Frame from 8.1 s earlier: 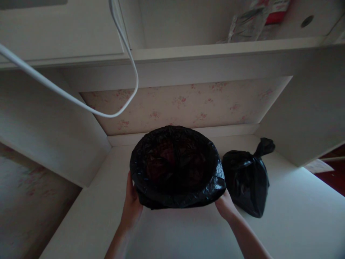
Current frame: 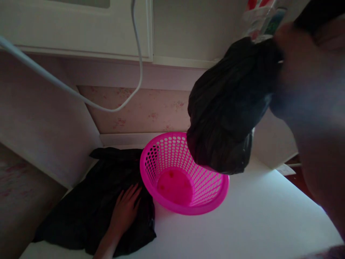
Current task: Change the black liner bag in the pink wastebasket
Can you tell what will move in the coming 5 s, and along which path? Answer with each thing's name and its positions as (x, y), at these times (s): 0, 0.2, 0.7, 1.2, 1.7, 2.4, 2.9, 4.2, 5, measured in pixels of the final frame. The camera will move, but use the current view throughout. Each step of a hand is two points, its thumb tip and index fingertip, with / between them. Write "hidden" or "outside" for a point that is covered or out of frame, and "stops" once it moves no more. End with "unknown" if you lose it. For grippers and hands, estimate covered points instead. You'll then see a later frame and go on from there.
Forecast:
black bag filled with trash: (226, 108) (192, 128) (184, 172) (185, 177) (186, 176) (185, 177) (184, 180) (189, 166) (194, 168)
left hand: (136, 199)/(142, 189) (135, 200)/(141, 189) (127, 189)/(129, 186) (182, 173)/(183, 166) (178, 168)/(178, 166) (176, 174)/(176, 177) (177, 172)/(179, 173) (157, 161)/(157, 162) (131, 174)/(128, 162)
right hand: (270, 36)/(255, 50) (221, 70)/(219, 87) (193, 141)/(195, 154) (189, 174)/(192, 172) (196, 162)/(202, 165) (201, 149)/(196, 152) (195, 157)/(193, 163) (219, 138)/(216, 139) (221, 133)/(216, 121)

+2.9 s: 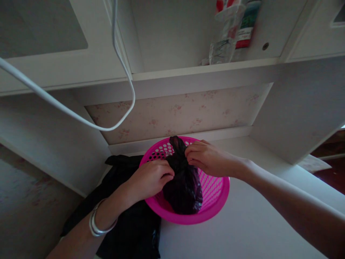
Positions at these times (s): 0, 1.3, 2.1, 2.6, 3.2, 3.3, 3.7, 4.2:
black bag filled with trash: (183, 183) (186, 169) (188, 172) (201, 191) (202, 195) (198, 195) (199, 199) (189, 186)
left hand: (173, 176)/(175, 178) (152, 167)/(152, 168) (118, 182)/(118, 172) (131, 211)/(129, 221) (143, 215)/(141, 190) (139, 205)/(139, 197) (130, 196)/(131, 195) (135, 176)/(138, 180)
right hand: (188, 160)/(189, 166) (211, 139)/(210, 140) (212, 134)/(207, 121) (261, 181)/(257, 187) (255, 210)/(245, 200) outside/(218, 240) (223, 236)/(203, 236) (239, 186)/(235, 174)

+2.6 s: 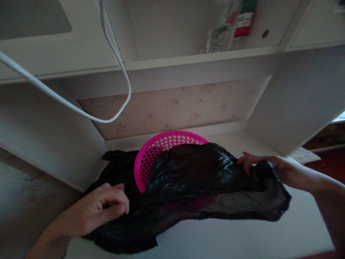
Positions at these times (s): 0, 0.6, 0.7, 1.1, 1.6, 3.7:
black bag filled with trash: (197, 183) (198, 187) (194, 187) (195, 190) (185, 179) hidden
left hand: (128, 203)/(126, 213) (140, 207)/(138, 184) (136, 198)/(136, 190) (127, 190)/(128, 189) (132, 170)/(135, 174) unknown
right hand: (255, 172)/(251, 179) (248, 200)/(239, 190) (231, 247)/(212, 229) (217, 224)/(198, 225) (234, 178)/(230, 166) unknown

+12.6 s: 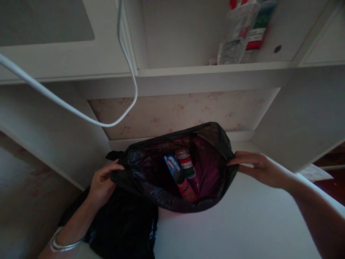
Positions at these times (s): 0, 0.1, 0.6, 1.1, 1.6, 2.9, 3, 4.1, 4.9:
black bag filled with trash: (179, 168) (181, 169) (190, 167) (189, 169) (180, 160) (177, 168) (175, 170) hidden hidden
pink wastebasket: hidden hidden hidden hidden (187, 184) (187, 184) (187, 184) (187, 175) (177, 145)
left hand: (123, 175)/(121, 170) (121, 172)/(121, 169) (123, 177)/(126, 181) (130, 183)/(130, 181) (115, 150)/(120, 147) (166, 149)/(166, 143) (167, 146)/(168, 142) (158, 169)/(156, 156) (163, 143)/(161, 142)
right hand: (231, 168)/(224, 167) (236, 165)/(230, 166) (269, 166)/(263, 167) (260, 154)/(254, 160) (234, 123)/(233, 125) (175, 176)/(163, 148) (167, 177)/(158, 157) unknown

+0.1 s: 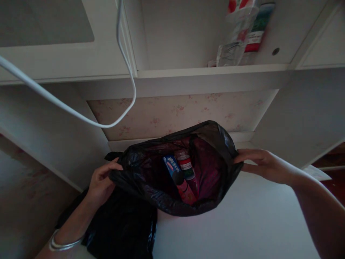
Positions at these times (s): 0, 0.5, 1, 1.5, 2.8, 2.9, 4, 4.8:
black bag filled with trash: (181, 170) (189, 168) (189, 170) (179, 161) (177, 169) (174, 171) hidden hidden
pink wastebasket: hidden hidden hidden (186, 185) (186, 185) (186, 185) (186, 176) (176, 146)
left hand: (120, 173)/(120, 169) (122, 178)/(125, 182) (129, 184)/(129, 182) (114, 151)/(119, 148) (165, 149)/(165, 144) (166, 146)/(167, 143) (157, 170)/(155, 156) (163, 143)/(161, 142)
right hand: (235, 166)/(229, 167) (268, 167)/(262, 168) (259, 155)/(253, 160) (233, 123)/(232, 125) (174, 177)/(162, 149) (166, 178)/(157, 158) unknown

